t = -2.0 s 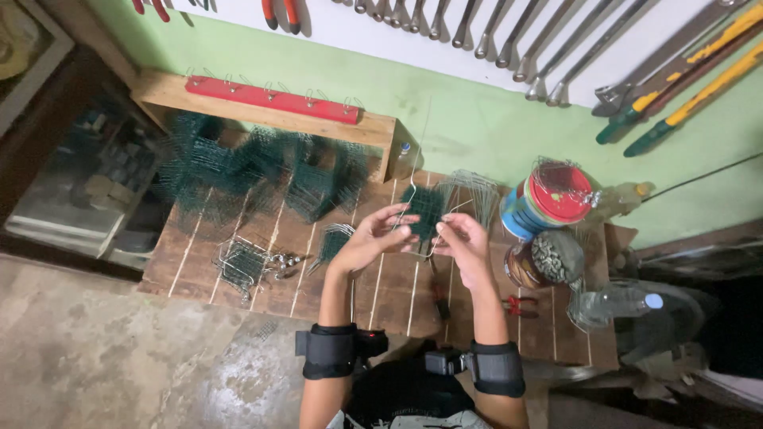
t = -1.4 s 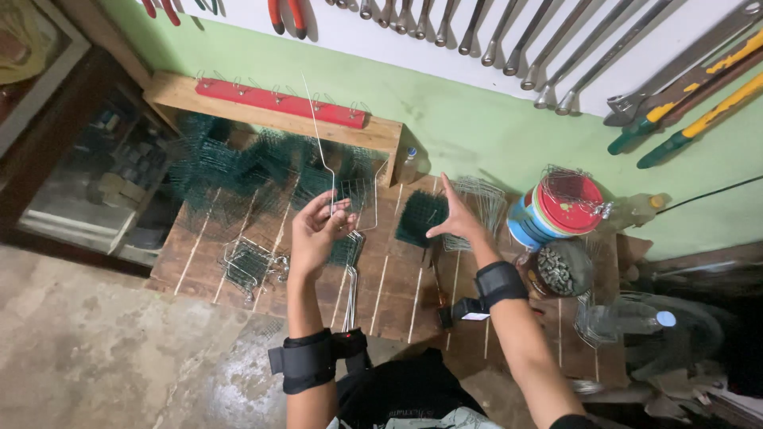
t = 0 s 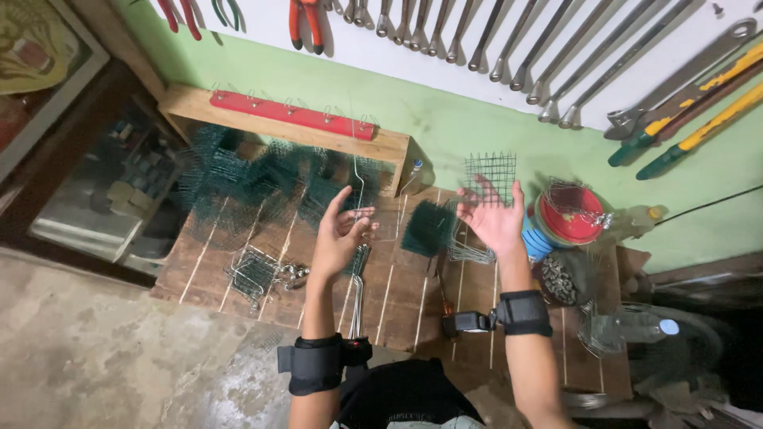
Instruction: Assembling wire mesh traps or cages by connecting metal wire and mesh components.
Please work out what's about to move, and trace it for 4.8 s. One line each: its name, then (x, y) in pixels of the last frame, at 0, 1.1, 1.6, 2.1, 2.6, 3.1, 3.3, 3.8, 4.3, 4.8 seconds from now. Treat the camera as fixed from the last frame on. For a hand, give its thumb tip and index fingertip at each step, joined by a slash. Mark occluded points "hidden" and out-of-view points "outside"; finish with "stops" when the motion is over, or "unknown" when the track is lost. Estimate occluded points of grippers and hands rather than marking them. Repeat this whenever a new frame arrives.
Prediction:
bent wire frame with long stem: (371, 212) (382, 225) (379, 219) (387, 224) (412, 232) (414, 236) (414, 239) (414, 246) (413, 253) (411, 269)
green wire mesh square: (490, 179) (479, 224) (515, 250) (530, 255) (460, 246) (441, 244) (431, 244) (428, 251) (424, 257) (416, 275)
left hand: (366, 220)/(349, 187) (380, 234)/(364, 199) (372, 234)/(356, 200) (381, 238)/(367, 203) (405, 247)/(399, 225) (409, 255)/(401, 227) (407, 257)/(399, 231) (403, 261)/(400, 233) (393, 256)/(402, 234) (395, 257)/(407, 251)
right hand: (519, 180)/(476, 176) (471, 232)/(470, 218) (521, 246)/(516, 234) (534, 261)/(523, 259) (458, 258)/(464, 231) (427, 278)/(439, 249) (452, 261)/(455, 242) (449, 266)/(451, 270) (444, 272)/(440, 270) (411, 304)/(417, 272)

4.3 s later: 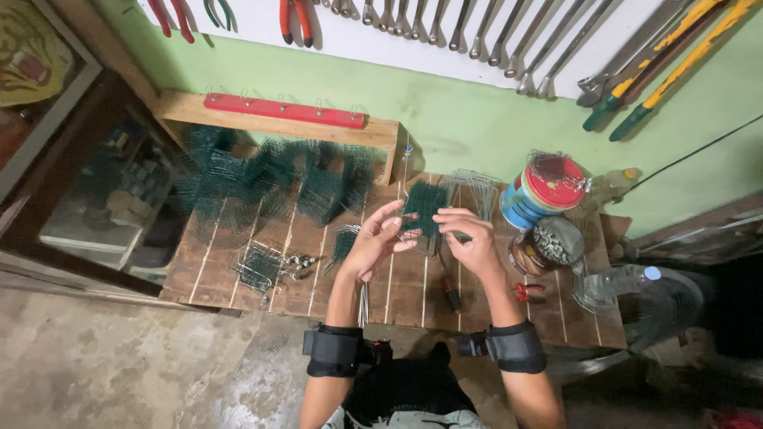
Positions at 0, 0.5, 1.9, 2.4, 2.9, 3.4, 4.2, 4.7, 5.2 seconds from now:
bent wire frame with long stem: (415, 217) (415, 231) (330, 221) (329, 210) (334, 202) (333, 197) (412, 179) (476, 197) (514, 204)
green wire mesh square: (426, 219) (420, 236) (334, 231) (326, 220) (331, 213) (330, 207) (410, 189) (484, 200) (530, 192)
left hand: (397, 222)/(403, 202) (399, 222)/(409, 217) (344, 241)/(343, 231) (328, 227)/(321, 211) (330, 220)/(323, 205) (329, 218)/(321, 202) (394, 191)/(390, 168) (453, 201)/(452, 177) (488, 212)/(487, 189)
right hand: (445, 231)/(442, 228) (418, 263)/(421, 233) (404, 285)/(403, 255) (433, 289)/(446, 263) (463, 310)/(466, 268) (483, 303)/(479, 262) (503, 217)/(518, 181) (511, 208)/(528, 183) (546, 217)/(576, 188)

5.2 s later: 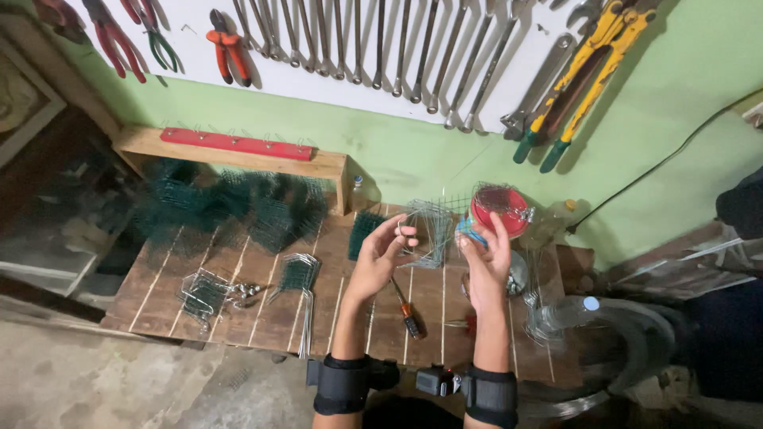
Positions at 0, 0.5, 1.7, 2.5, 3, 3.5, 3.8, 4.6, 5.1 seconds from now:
bent wire frame with long stem: (432, 231) (446, 234) (451, 232) (442, 230) (436, 234) stops
green wire mesh square: (446, 219) (453, 235) (454, 237) (447, 236) (442, 238) (440, 240) (441, 240) (440, 246) (442, 249)
left hand: (403, 239)/(406, 217) (419, 241)/(420, 219) (446, 252)/(427, 215) (437, 252)/(422, 226) (440, 253)/(406, 209) (439, 253)/(439, 228) (445, 260)/(439, 232) (438, 263)/(431, 233) (440, 268)/(434, 237)
right hand: (463, 244)/(492, 214) (483, 245)/(502, 227) (483, 245)/(497, 237) (470, 245)/(475, 237) (460, 250)/(467, 241) (460, 251)/(465, 246) (460, 254)/(465, 249) (469, 264)/(462, 250) (471, 269)/(465, 256)

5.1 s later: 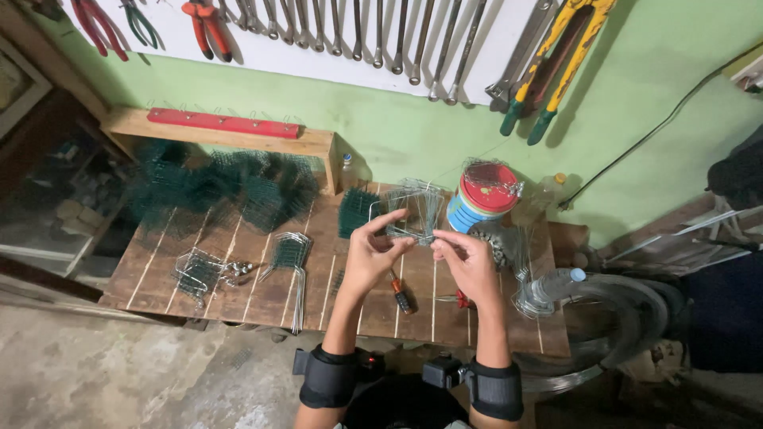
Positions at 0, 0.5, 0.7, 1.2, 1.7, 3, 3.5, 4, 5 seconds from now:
bent wire frame with long stem: (401, 212) (398, 213) (398, 213) (395, 215) (398, 214) (397, 220) (397, 220) (395, 217) (355, 208)
green wire mesh square: (411, 224) (410, 225) (410, 226) (407, 230) (407, 229) (407, 232) (406, 232) (406, 228) (362, 217)
left hand: (407, 242)/(403, 212) (406, 242)/(402, 212) (407, 244)/(401, 214) (405, 244)/(400, 215) (406, 245)/(401, 215) (403, 247)/(400, 216) (403, 246)/(400, 217) (403, 244)/(400, 213) (369, 234)/(360, 209)
right hand: (440, 243)/(436, 231) (438, 246)/(435, 230) (436, 247)/(434, 231) (431, 247)/(430, 231) (431, 243)/(432, 230) (434, 242)/(433, 234) (437, 242)/(434, 234) (438, 243)/(444, 221) (464, 306)/(462, 287)

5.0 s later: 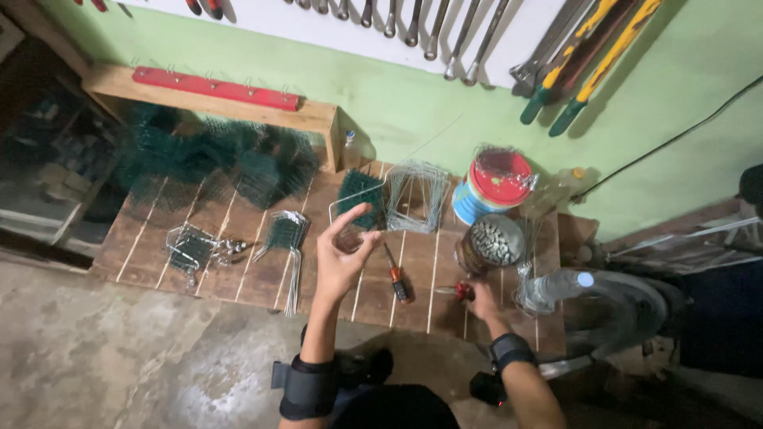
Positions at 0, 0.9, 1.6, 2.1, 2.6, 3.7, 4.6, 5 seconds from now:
bent wire frame with long stem: (360, 207) (364, 175) (313, 165) (311, 177) (319, 178) (337, 182) stops
green wire mesh square: (367, 218) (375, 174) (325, 159) (324, 175) (331, 174) (346, 180) stops
red-handled needle-nose pliers: (464, 291) (461, 239) (393, 216) (385, 209) (396, 213) (394, 224) stops
left hand: (373, 237)/(365, 208) (383, 208)/(372, 174) (334, 196)/(322, 161) (326, 208)/(316, 176) (331, 209)/(323, 178) (339, 212)/(333, 181) (344, 215)/(337, 182) (346, 211)/(340, 180)
right hand: (463, 299)/(462, 280) (461, 241)/(456, 223) (371, 203)/(376, 185) (360, 202)/(356, 196) (369, 208)/(367, 203) (393, 223)/(391, 223) (383, 218)/(392, 219) (385, 219)/(400, 213)

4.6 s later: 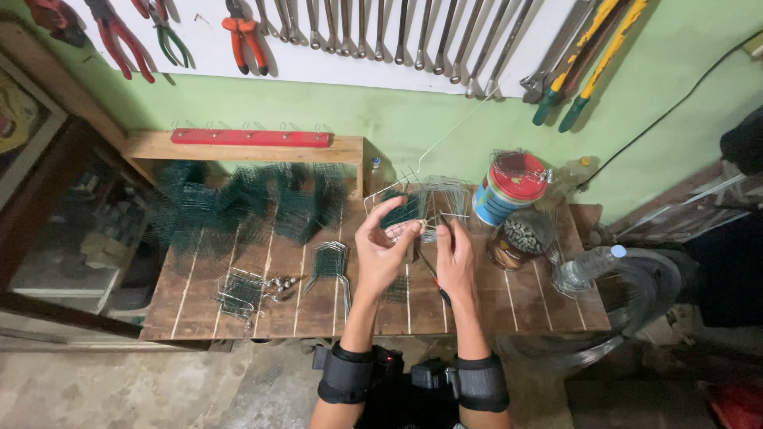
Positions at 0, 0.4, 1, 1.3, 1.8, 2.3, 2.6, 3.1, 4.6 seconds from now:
bent wire frame with long stem: (395, 201) (398, 201) (396, 199) (403, 198) (409, 203) (418, 207) (398, 196) (392, 206) (391, 203)
green wire mesh square: (402, 195) (405, 195) (404, 192) (407, 195) (412, 207) (418, 213) (406, 187) (398, 204) (399, 198)
red-handled needle-nose pliers: (446, 230) (448, 229) (446, 225) (452, 223) (455, 227) (457, 231) (449, 233) (427, 233) (435, 234)
left hand: (414, 226)/(402, 199) (415, 223)/(404, 197) (411, 219)/(401, 191) (414, 219)/(406, 190) (417, 224)/(413, 197) (423, 230)/(423, 205) (415, 216)/(405, 189) (404, 220)/(399, 200) (409, 220)/(400, 198)
right hand: (441, 226)/(444, 226) (444, 226)/(450, 219) (442, 222)/(445, 227) (444, 219)/(452, 220) (446, 225)/(457, 220) (450, 229)/(458, 226) (434, 235)/(437, 218) (421, 233)/(412, 226) (425, 237)/(420, 237)

